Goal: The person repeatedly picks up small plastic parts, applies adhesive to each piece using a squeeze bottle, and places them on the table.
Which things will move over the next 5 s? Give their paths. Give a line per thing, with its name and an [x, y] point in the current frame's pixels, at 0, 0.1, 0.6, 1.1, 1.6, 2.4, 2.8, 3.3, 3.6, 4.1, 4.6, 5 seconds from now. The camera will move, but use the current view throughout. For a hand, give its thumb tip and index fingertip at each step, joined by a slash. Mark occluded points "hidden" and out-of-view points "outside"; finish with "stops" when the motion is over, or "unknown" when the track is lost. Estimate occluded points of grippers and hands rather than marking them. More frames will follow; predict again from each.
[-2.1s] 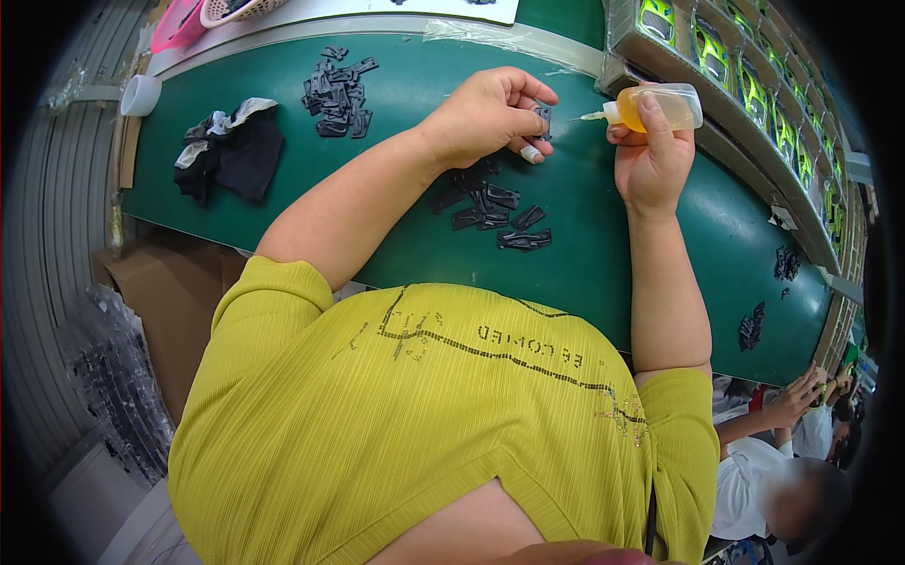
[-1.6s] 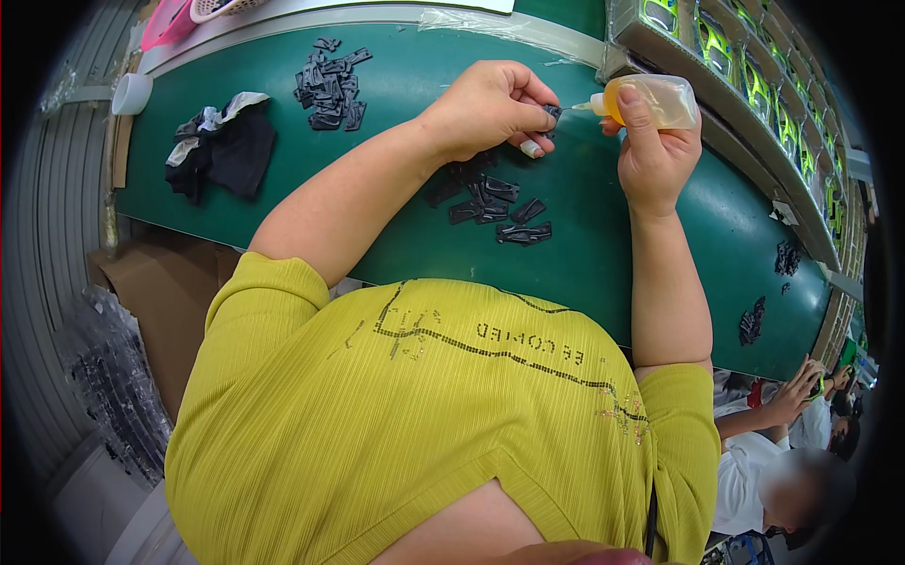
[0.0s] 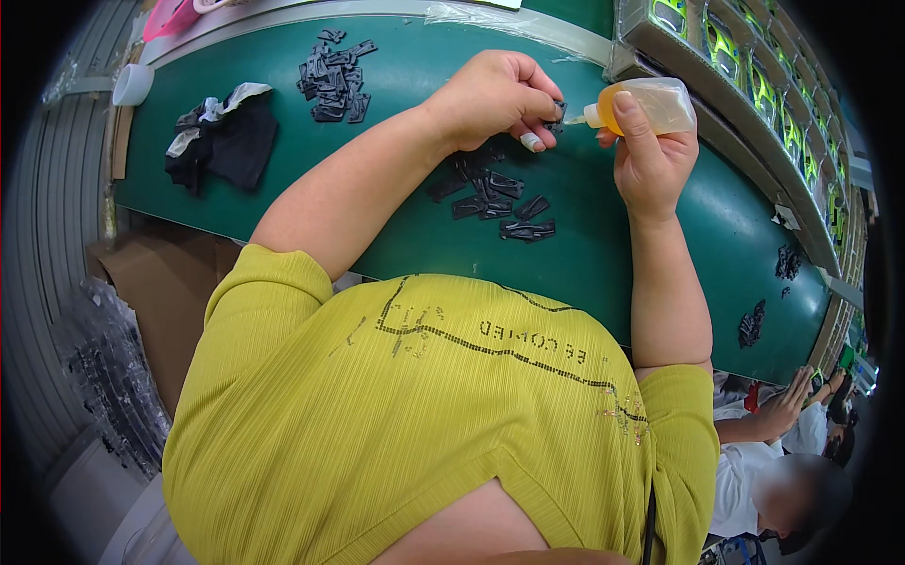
squeeze bottle of amber adhesive: [643, 107] [642, 107] [673, 100] [667, 100] [661, 97] [667, 99] [648, 99] [650, 99] [647, 97] [655, 101] [637, 104] [634, 104]
small black plastic part: [557, 117] [556, 118] [554, 114] outside hidden hidden hidden hidden hidden hidden hidden hidden
left hand: [560, 110]/[557, 102] [560, 111]/[557, 102] [556, 105]/[554, 94] outside [374, 51]/[359, 39] [549, 105]/[551, 94] [550, 114]/[549, 102] stops
right hand: [625, 103]/[631, 86] [621, 102]/[629, 86] [672, 91]/[666, 83] [662, 86]/[657, 81] [650, 85]/[651, 83] [658, 87]/[654, 81] [630, 90]/[635, 81] [627, 91]/[638, 79] [625, 90]/[637, 78] [643, 92]/[642, 85] [617, 99]/[622, 86] [610, 101]/[618, 85]

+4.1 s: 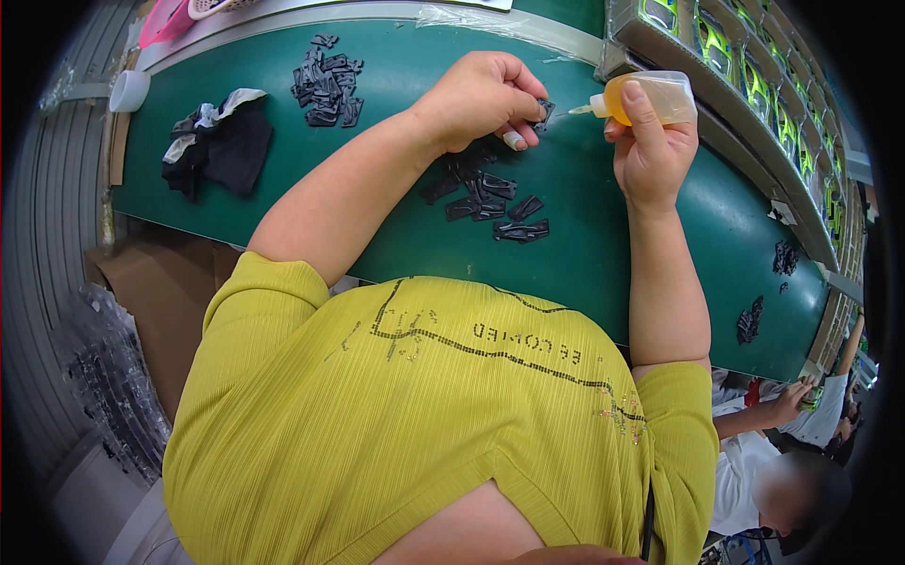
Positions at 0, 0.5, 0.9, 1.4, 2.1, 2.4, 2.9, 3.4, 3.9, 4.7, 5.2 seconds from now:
squeeze bottle of amber adhesive: [646, 99] [628, 102] [625, 103] [652, 92] [651, 95] [643, 83] [650, 92] [650, 95] [644, 98] [657, 99] [633, 103]
small black plastic part: hidden hidden hidden hidden hidden hidden [535, 118] [551, 111] stops
left hand: [543, 111]/[542, 101] [543, 111]/[541, 102] [545, 111]/[542, 104] [542, 110]/[541, 100] [426, 8]/[422, 9] [473, 129]/[459, 113] [543, 117]/[537, 100] [551, 111]/[555, 94] stops
right hand: [634, 91]/[633, 83] [609, 98]/[613, 85] [601, 100]/[610, 84] [643, 83]/[638, 76] [644, 81]/[639, 76] [636, 72]/[630, 67] [645, 82]/[640, 76] [642, 83]/[636, 81] [625, 88]/[628, 81] [641, 87]/[642, 80] [612, 100]/[622, 81]

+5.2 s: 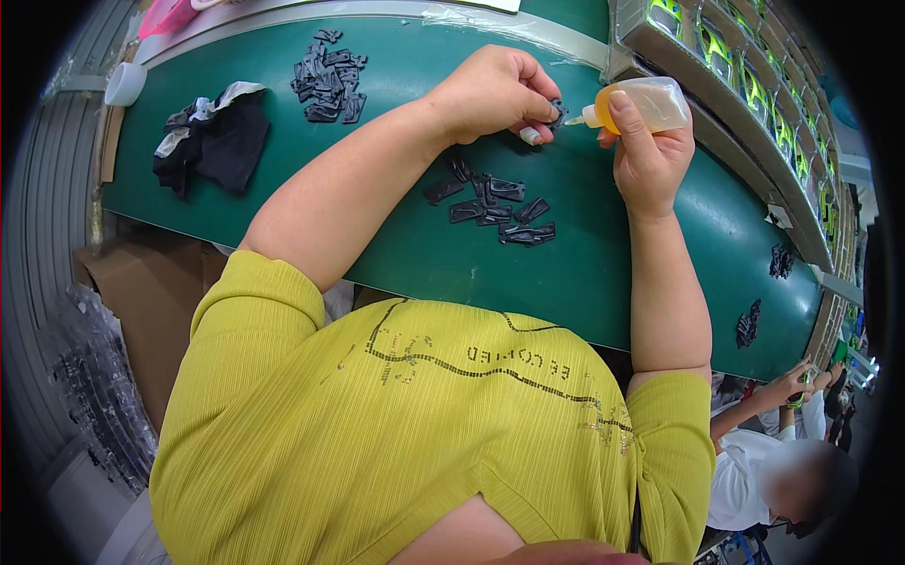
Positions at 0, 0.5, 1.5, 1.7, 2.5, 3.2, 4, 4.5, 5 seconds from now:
squeeze bottle of amber adhesive: [641, 106] [635, 104] [653, 91] [649, 99] stops
small black plastic part: [557, 113] [558, 112] outside stops
small black plastic part: hidden hidden hidden [459, 169] [539, 97] [538, 108] [545, 112] stops
left hand: [556, 113]/[555, 100] [557, 112]/[556, 99] [477, 118]/[479, 93] [448, 170]/[451, 142] [540, 109]/[554, 93] [538, 120]/[550, 102] stops
right hand: [621, 102]/[630, 85] [613, 101]/[625, 82] [648, 81]/[644, 77] [643, 87]/[639, 85] stops

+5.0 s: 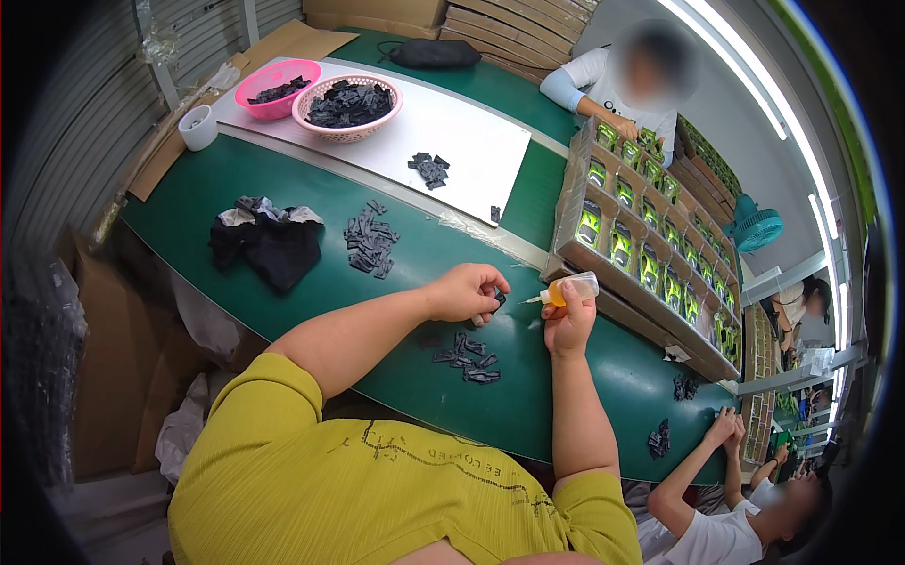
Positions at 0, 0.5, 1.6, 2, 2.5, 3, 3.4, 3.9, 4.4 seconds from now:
right hand: [568, 283]/[567, 280] [570, 280]/[566, 281] [571, 280]/[568, 279] [568, 284]/[569, 278] [561, 282]/[557, 280] [553, 284]/[552, 278] [551, 285]/[550, 278] [551, 284]/[550, 277] [550, 291]/[548, 283]

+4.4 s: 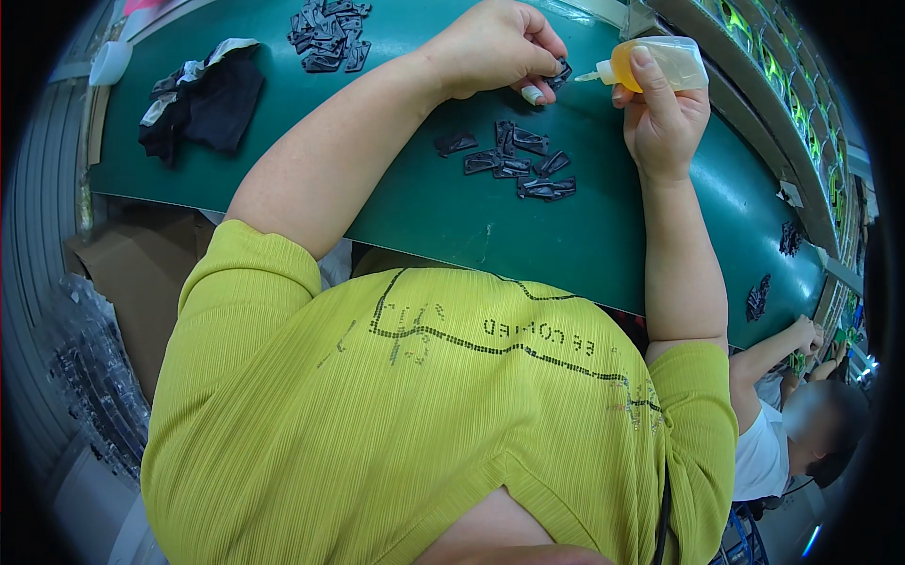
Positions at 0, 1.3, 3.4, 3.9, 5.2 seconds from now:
squeeze bottle of amber adhesive: [656, 65] [678, 60] [670, 62] [675, 63] [700, 64]
small black plastic part: [560, 73] [549, 50] outside stops
left hand: [560, 65]/[560, 55] [546, 47]/[545, 37] unknown
right hand: [647, 60]/[639, 47] [678, 51]/[667, 45] [666, 48]/[661, 45] [675, 47]/[668, 45] [701, 52]/[689, 44]

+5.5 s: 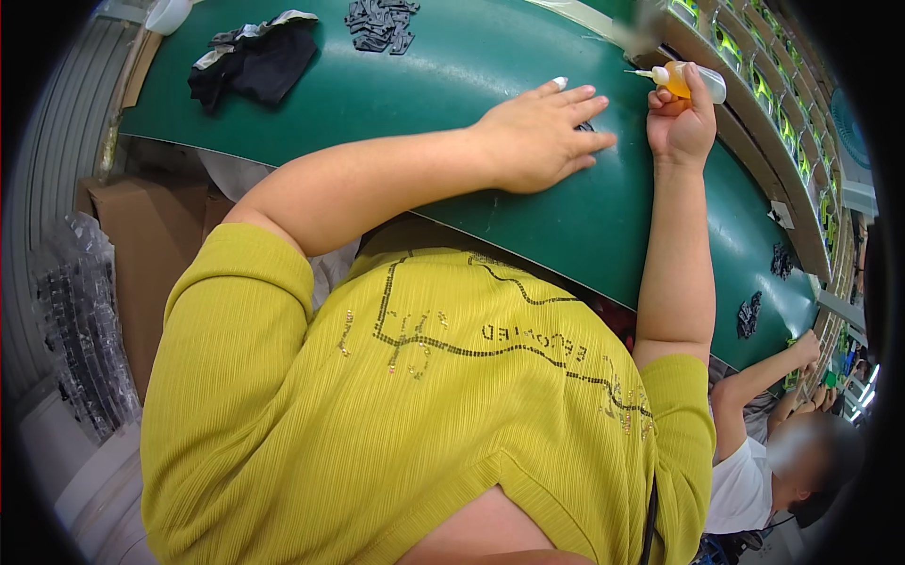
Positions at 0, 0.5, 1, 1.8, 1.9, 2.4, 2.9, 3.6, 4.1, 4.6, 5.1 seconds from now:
squeeze bottle of amber adhesive: [692, 82] [696, 82] [694, 87] [677, 75] [675, 74] [673, 73] [677, 76] [662, 74] [686, 80] [686, 72] [696, 81]
small black plastic part: hidden hidden hidden [593, 76] [595, 75] [594, 76] [594, 76] [594, 77] [563, 7] hidden hidden
pile of black plastic parts: [580, 130] [573, 104] [564, 116] stops
left hand: [587, 156]/[612, 133] [559, 103]/[545, 73] [576, 92]/[565, 82] [592, 78]/[592, 68] [592, 77]/[592, 67] [593, 79]/[593, 70] [594, 73]/[593, 67] [592, 74]/[592, 69] [563, 10]/[561, 5] [599, 110]/[582, 84] [600, 61]/[595, 56]
right hand: [692, 70]/[684, 65] [698, 71]/[690, 68] [693, 79]/[690, 77] [666, 61]/[669, 61] [661, 59]/[667, 60] [656, 57]/[663, 59] [668, 65]/[668, 63] [648, 63]/[654, 61] [683, 67]/[680, 65] [681, 61]/[678, 57] [692, 68]/[687, 64]

